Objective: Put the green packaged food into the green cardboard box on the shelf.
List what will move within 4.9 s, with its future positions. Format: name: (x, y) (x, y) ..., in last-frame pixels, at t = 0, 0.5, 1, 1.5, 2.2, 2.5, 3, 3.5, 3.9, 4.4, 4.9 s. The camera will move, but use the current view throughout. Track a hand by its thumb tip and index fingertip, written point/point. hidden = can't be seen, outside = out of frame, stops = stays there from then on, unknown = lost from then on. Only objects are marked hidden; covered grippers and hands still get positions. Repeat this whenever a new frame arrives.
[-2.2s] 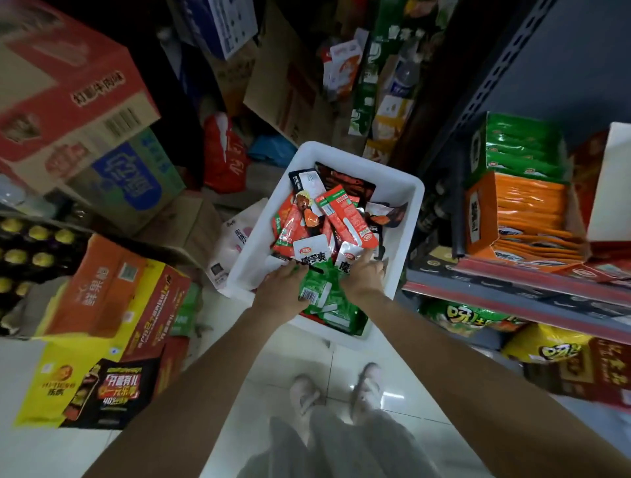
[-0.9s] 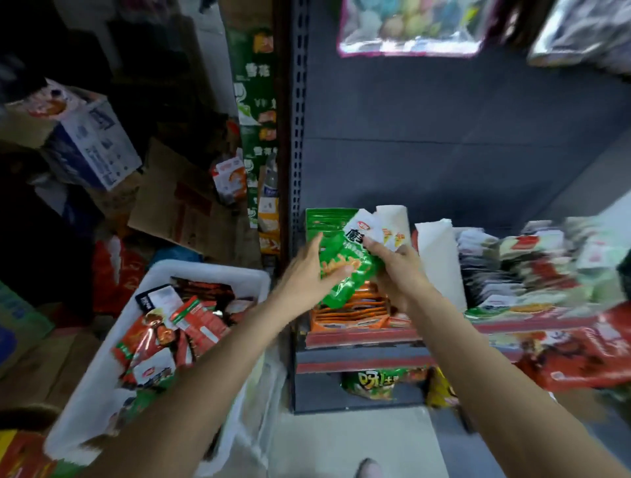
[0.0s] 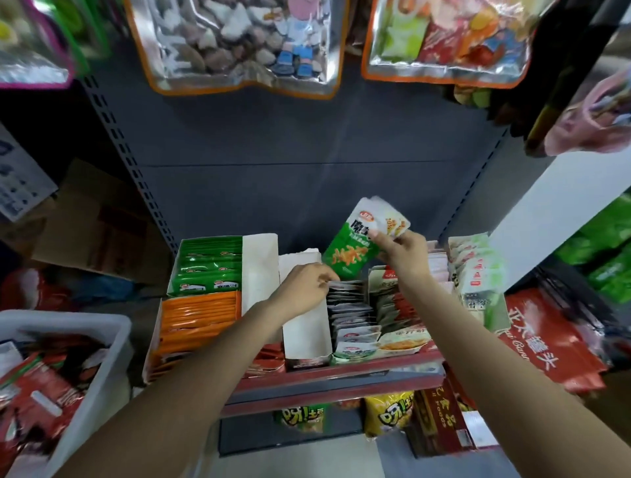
first bunch of green and white snack packets: (363, 237) (343, 265) stops
second bunch of green and white snack packets: outside outside outside outside outside outside (5, 397) (11, 347) (202, 285) (301, 260) (331, 245)
black and orange snack packet: hidden hidden hidden hidden hidden outside outside outside (190, 283) (290, 264) (294, 252)
left hand: (322, 281)/(337, 278) (328, 274)/(335, 272) (250, 277)/(254, 268) outside outside outside outside outside (184, 272)/(195, 259) (296, 259)/(307, 254) (299, 247)/(297, 239)
right hand: (370, 233)/(369, 236) (352, 261)/(349, 258) (281, 277)/(276, 264) (12, 453)/(27, 424) outside (10, 435)/(10, 429) (19, 413)/(26, 402) (19, 378)/(24, 357) (184, 289)/(192, 256) (299, 248)/(314, 230) (336, 242)/(336, 245)

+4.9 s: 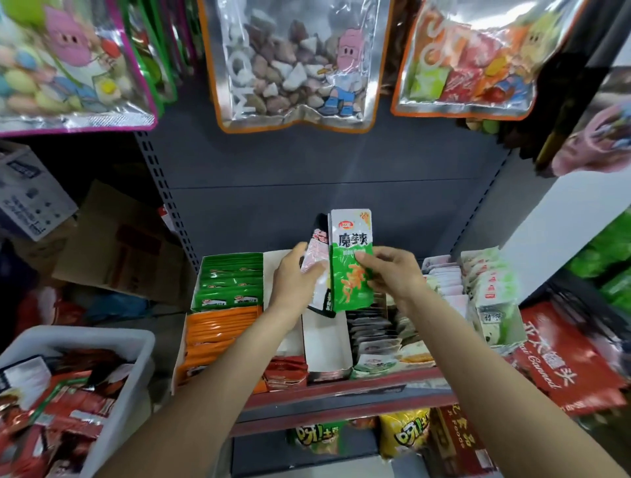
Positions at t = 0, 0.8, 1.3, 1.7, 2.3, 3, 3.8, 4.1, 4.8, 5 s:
second bunch of green and white snack packets: (352, 259) (376, 229) (366, 246) (352, 260) (358, 271) stops
black and orange snack packet: (317, 266) (309, 255) (309, 247) (307, 251) (312, 267) (321, 308) (333, 331) (333, 334) (331, 363) (328, 363)
left hand: (322, 261)/(320, 254) (307, 236)/(314, 251) (308, 245)/(304, 235) (307, 249)/(304, 239) (306, 271)/(303, 257) (317, 316)/(315, 301) (320, 340)/(308, 356) (319, 336)/(317, 345) (320, 358)/(321, 354) (315, 346)/(321, 343)
right hand: (357, 256)/(358, 259) (380, 232)/(385, 232) (366, 252)/(371, 240) (354, 262)/(360, 249) (361, 283)/(356, 278) (338, 308)/(337, 279) (355, 319)/(355, 322) (350, 316)/(351, 319) (342, 350)/(334, 343) (338, 348)/(332, 331)

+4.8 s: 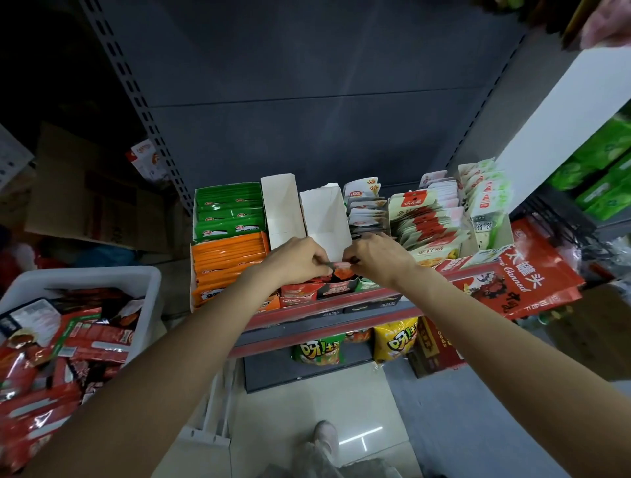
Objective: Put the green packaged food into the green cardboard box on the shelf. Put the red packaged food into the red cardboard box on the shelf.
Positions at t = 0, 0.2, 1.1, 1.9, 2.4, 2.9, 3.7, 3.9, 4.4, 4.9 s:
first bunch of red snack packets: (96, 341) (96, 341) (80, 343) (64, 353) outside (109, 240) (234, 207) (244, 195) (263, 204) (290, 219)
left hand: (332, 268)/(331, 267) (328, 256)/(331, 254) (4, 406)/outside outside outside (83, 316)/(97, 286) (214, 204)/(202, 179) (231, 217)/(218, 178) (252, 190)/(236, 152) (283, 213)/(278, 188)
right hand: (352, 260)/(342, 255) (349, 257)/(341, 244) (72, 383)/(95, 335) (34, 344)/(54, 352) (14, 300)/outside (105, 243)/(110, 238) (227, 203)/(234, 190) (234, 196)/(262, 182) (266, 221)/(260, 199) (282, 247)/(284, 210)

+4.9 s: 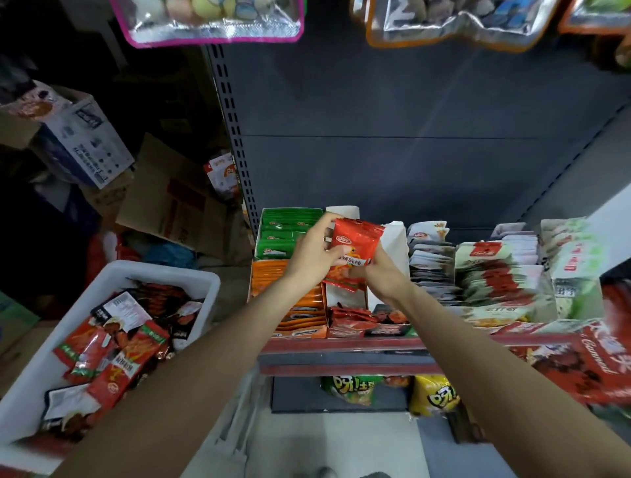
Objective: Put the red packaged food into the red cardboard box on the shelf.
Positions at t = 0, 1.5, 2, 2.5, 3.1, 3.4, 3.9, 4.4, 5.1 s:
first bunch of red snack packets: (352, 253) (351, 301) stops
second bunch of red snack packets: (128, 363) (128, 363) (128, 363) (138, 329) (125, 259) (227, 244) (356, 235) (356, 247) (348, 286)
left hand: (348, 248)/(347, 223) (183, 296)/(182, 291) (45, 376)/(50, 352) (45, 326)/(45, 323) (66, 255)/(56, 246) (196, 253)/(207, 241) (338, 249)/(335, 235) (344, 245)/(339, 227) (315, 263)/(323, 254)
right hand: (340, 280)/(347, 243) (215, 298)/(199, 289) (140, 367)/(121, 333) (120, 333)/(138, 321) (127, 255)/(132, 247) (217, 240)/(218, 230) (346, 248)/(349, 229) (352, 255)/(354, 239) (343, 262)/(330, 260)

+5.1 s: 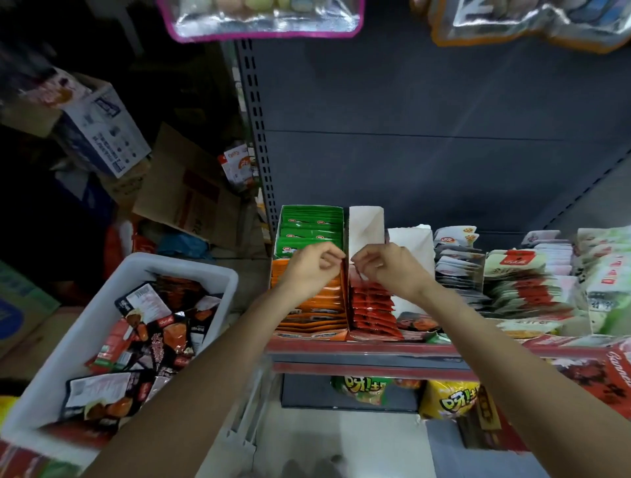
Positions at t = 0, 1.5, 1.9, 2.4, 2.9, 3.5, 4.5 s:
third bunch of red snack packets: (114, 345) (71, 316) (51, 300) outside (7, 240) (60, 262) (20, 261)
bunch of black and orange snack packets: (146, 306) (118, 306) (122, 318) (135, 297) (93, 301) (84, 309) (81, 292)
left hand: (338, 265)/(345, 256) (91, 322)/(92, 315) (75, 308)/(77, 300) (48, 232)/(40, 223) (62, 238)/(55, 230) (84, 267)/(104, 253) (74, 259)/(64, 260)
right hand: (367, 266)/(353, 263) (143, 345)/(158, 308) (160, 311)/(160, 304) (185, 265)/(173, 251) (143, 247)/(136, 262) (126, 254)/(124, 268) (131, 260)/(119, 263)

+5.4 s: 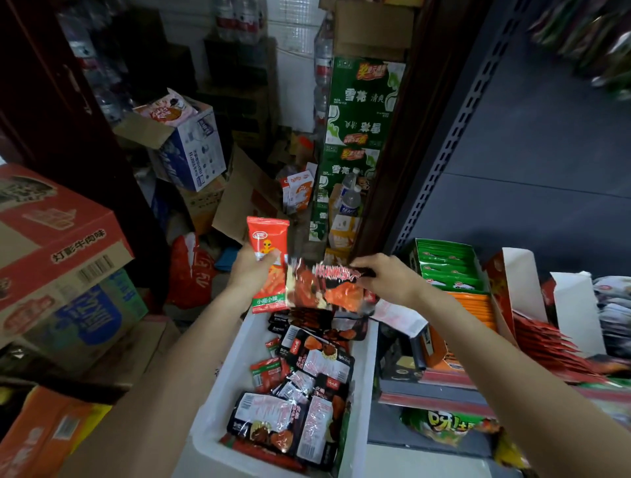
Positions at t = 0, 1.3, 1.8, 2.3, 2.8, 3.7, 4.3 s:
third bunch of red snack packets: (268, 264) (373, 269) (497, 275) (582, 272) (585, 276) (559, 299) (568, 332)
bunch of black and orange snack packets: (337, 289) (394, 285) (557, 286) (627, 279) outside outside (614, 302)
left hand: (276, 250)/(271, 247) (391, 269)/(384, 253) (485, 248)/(485, 249) (552, 255)/(546, 253) (561, 262)/(551, 261) (539, 297)/(539, 283) (593, 307)/(581, 297)
right hand: (359, 277)/(346, 263) (384, 260)/(407, 249) (579, 266)/(573, 264) outside outside outside outside

